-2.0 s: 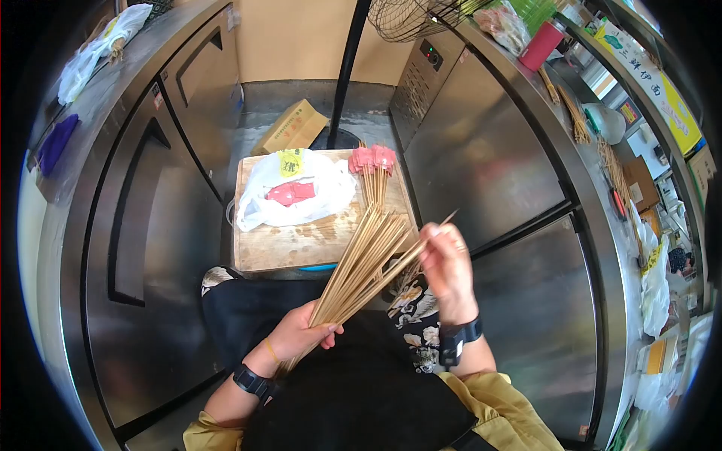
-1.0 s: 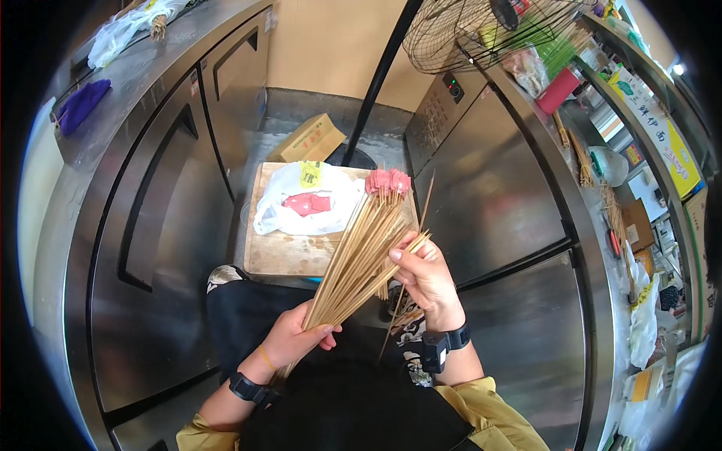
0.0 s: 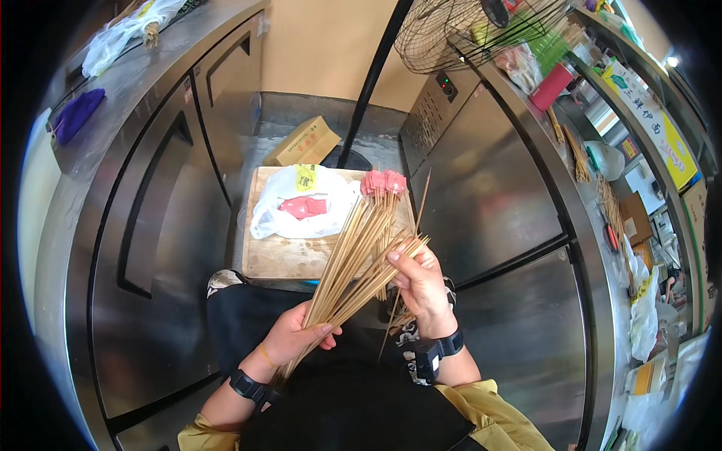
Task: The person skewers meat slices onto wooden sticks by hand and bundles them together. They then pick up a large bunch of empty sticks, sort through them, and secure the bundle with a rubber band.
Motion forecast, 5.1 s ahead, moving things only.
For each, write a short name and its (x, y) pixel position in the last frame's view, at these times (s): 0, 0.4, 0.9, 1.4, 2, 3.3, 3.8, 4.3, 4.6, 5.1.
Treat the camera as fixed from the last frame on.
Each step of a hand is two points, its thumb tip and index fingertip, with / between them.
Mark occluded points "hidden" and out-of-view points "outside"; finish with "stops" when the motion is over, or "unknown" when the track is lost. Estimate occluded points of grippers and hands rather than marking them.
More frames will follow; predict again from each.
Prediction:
large bunch of wooden skewers: (341, 284) (340, 285) (329, 269) (316, 268) (322, 276) (332, 275) (315, 263) (308, 268) stops
small bunch of wooden skewers: (407, 265) (465, 240) (456, 243) (392, 241) (404, 247) (454, 222) (461, 233) (390, 231) (392, 232) (396, 231)
left hand: (330, 326)/(335, 312) (333, 330)/(338, 313) (325, 316)/(328, 295) (317, 318)/(319, 297) (319, 321)/(322, 303) (332, 320)/(334, 303) (318, 306)/(319, 292) (311, 310)/(317, 298) (312, 312)/(318, 300) (320, 315)/(321, 299)
right hand: (394, 254)/(400, 251) (485, 203)/(484, 203) (497, 215)/(492, 216) (371, 227)/(370, 210) (378, 236)/(382, 229) (467, 184)/(470, 183) (501, 195)/(493, 194) (358, 221)/(363, 213) (358, 219)/(361, 213) (370, 218)/(376, 213)

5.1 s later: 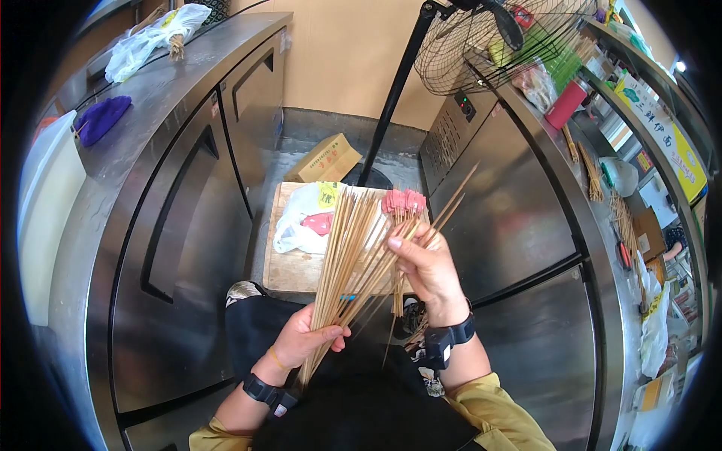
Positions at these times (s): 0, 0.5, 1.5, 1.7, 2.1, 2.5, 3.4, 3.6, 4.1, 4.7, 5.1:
large bunch of wooden skewers: (337, 284) (339, 280) (312, 279) (304, 276) (282, 271) (289, 276) (314, 281) stops
small bunch of wooden skewers: (417, 250) (501, 222) (405, 244) (451, 229) (487, 235) (382, 242) (377, 252) (376, 252) (383, 254) stops
left hand: (340, 328)/(342, 313) (339, 331)/(341, 317) (324, 324)/(323, 309) (317, 323)/(315, 311) (302, 316)/(297, 308) (313, 329)/(306, 319) (326, 321)/(323, 312) (331, 325)/(329, 312) (320, 318)/(325, 300) stops
right hand: (393, 238)/(399, 233) (569, 187)/(561, 193) (375, 219)/(379, 224) (506, 165)/(502, 170) (551, 195)/(539, 198) (348, 234)/(354, 229) (349, 237)/(351, 220) (349, 234)/(357, 230) (354, 238)/(358, 231) (359, 239)/(361, 233) (362, 240)/(366, 234)

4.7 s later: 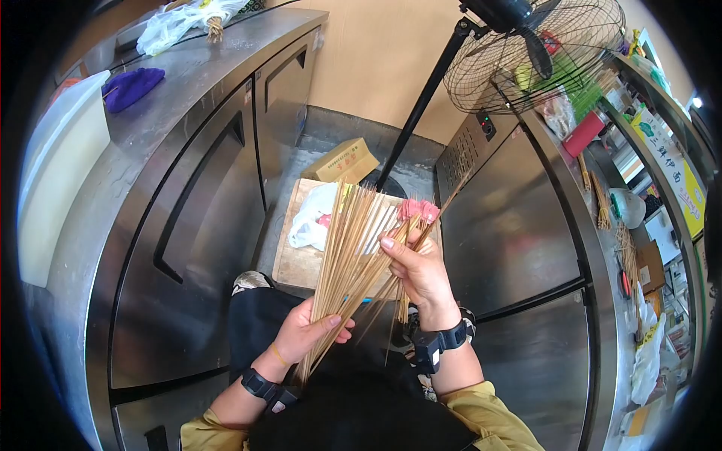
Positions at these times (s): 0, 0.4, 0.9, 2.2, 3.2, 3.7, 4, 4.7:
large bunch of wooden skewers: (337, 280) (337, 279) (340, 280) (304, 277) (328, 278) (326, 280) (329, 281) (343, 284)
small bunch of wooden skewers: (410, 257) (411, 258) (426, 243) (439, 286) (401, 233) (403, 240) (404, 242) (401, 246)
left hand: (338, 317)/(343, 304) (338, 316)/(343, 303) (341, 321)/(344, 306) (315, 311)/(312, 297) (334, 316)/(334, 301) (331, 313)/(333, 301) (335, 314)/(337, 302) (339, 317)/(343, 303)
right hand: (385, 241)/(387, 236) (389, 242)/(392, 237) (417, 216)/(425, 216) (469, 195)/(469, 198) (370, 233)/(368, 225) (374, 239)/(374, 233) (376, 239)/(377, 234) (375, 242)/(373, 224)

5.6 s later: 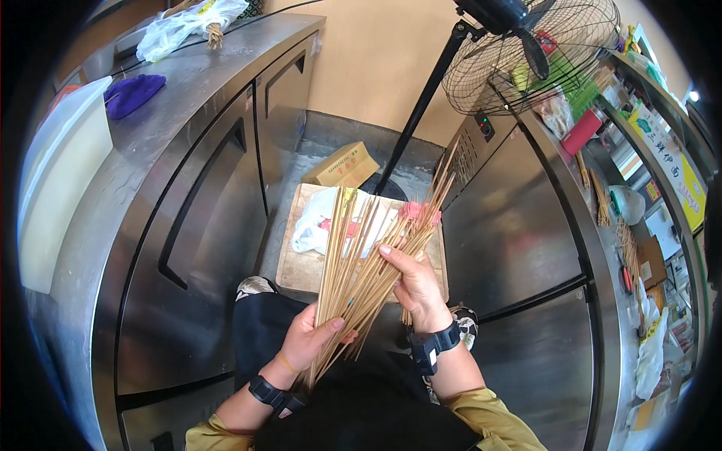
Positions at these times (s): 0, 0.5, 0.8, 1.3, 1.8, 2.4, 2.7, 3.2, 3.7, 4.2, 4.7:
large bunch of wooden skewers: (345, 288) (343, 288) (342, 288) (344, 292) (349, 291) (353, 292) (354, 293) (373, 290) (347, 288) (314, 282) (332, 287)
small bunch of wooden skewers: (406, 248) (406, 248) (408, 245) (410, 247) (414, 248) (420, 247) (421, 249) (454, 236) (523, 220) (390, 249) (393, 229)
left hand: (341, 319)/(345, 307) (339, 318)/(342, 309) (338, 317)/(343, 302) (344, 317)/(347, 304) (345, 318)/(348, 305) (350, 323)/(353, 310) (350, 323)/(354, 309) (360, 331)/(364, 308) (344, 328)/(347, 309) (322, 316)/(321, 301) (332, 322)/(333, 302)
right hand: (384, 247)/(381, 232) (382, 249)/(381, 235) (383, 250)/(382, 240) (384, 254)/(386, 248) (385, 252)/(384, 239) (389, 254)/(392, 249) (388, 255)/(393, 250) (431, 229)/(434, 232) (589, 185)/(586, 184) (377, 224)/(374, 214) (357, 230)/(356, 216)

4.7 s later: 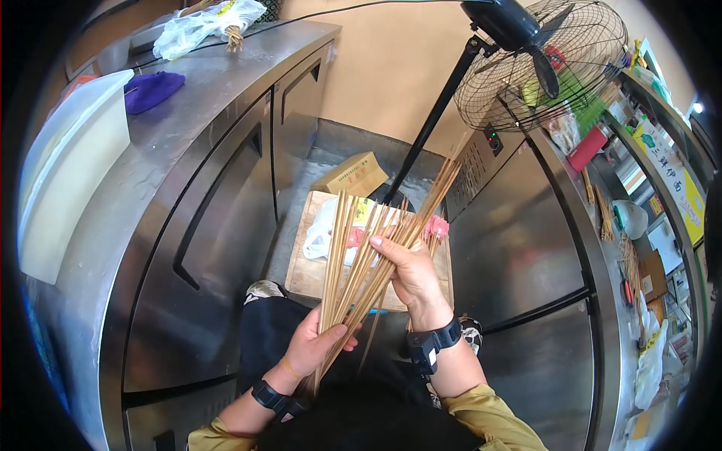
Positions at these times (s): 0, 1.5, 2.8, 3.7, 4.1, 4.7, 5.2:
large bunch of wooden skewers: (347, 293) (354, 290) (351, 292) (356, 294) (355, 293) (358, 295) (363, 300)
small bunch of wooden skewers: (410, 239) (474, 219) (420, 245) (429, 247) (456, 219) (449, 247) (426, 231)
left hand: (345, 327)/(347, 308) (353, 334)/(352, 308) (347, 332)/(345, 309) (353, 335)/(352, 314) (351, 336)/(350, 311) (352, 336)/(352, 319) (357, 343)/(358, 323)
right hand: (376, 239)/(375, 226) (495, 174)/(493, 175) (392, 240)/(391, 231) (403, 248)/(405, 239) (479, 183)/(478, 187) (477, 207)/(471, 215) (415, 237)/(410, 226)

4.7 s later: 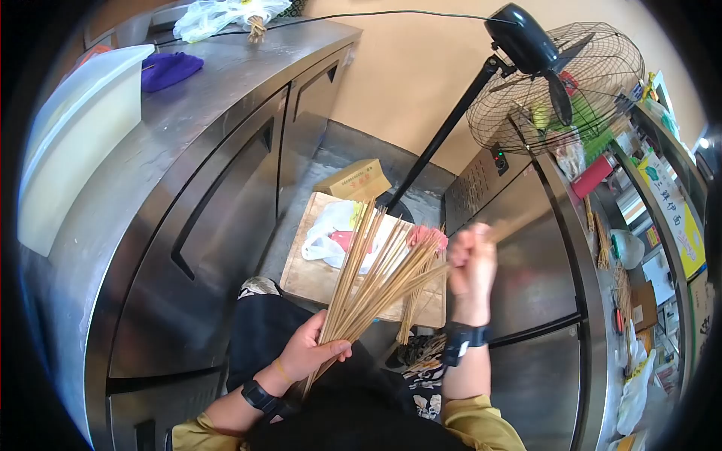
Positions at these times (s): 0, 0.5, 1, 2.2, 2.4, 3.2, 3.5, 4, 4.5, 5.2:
large bunch of wooden skewers: (357, 302) (363, 307) (362, 309) (367, 313) (367, 314) (365, 315) (364, 312) (365, 312) (357, 306) (356, 309)
small bunch of wooden skewers: (451, 263) (433, 245) (444, 238) (429, 248) (430, 249) (427, 253) (429, 251) (432, 247) (513, 224) (436, 274)
left hand: (348, 342)/(348, 325) (352, 350)/(354, 330) (352, 350)/(355, 327) (353, 359)/(361, 332) (352, 359)/(361, 334) (349, 361)/(359, 337) (346, 359)/(357, 334) (348, 358)/(359, 337) (344, 356)/(352, 331) (342, 359)/(351, 333)
right hand: (482, 226)/(476, 233) (422, 250)/(417, 238) (419, 235)/(421, 236) (398, 241)/(403, 230) (399, 240)/(404, 232) (394, 249)/(400, 237) (396, 250)/(406, 242) (405, 243)/(409, 240) (581, 196)/(578, 195) (454, 224)/(444, 237)

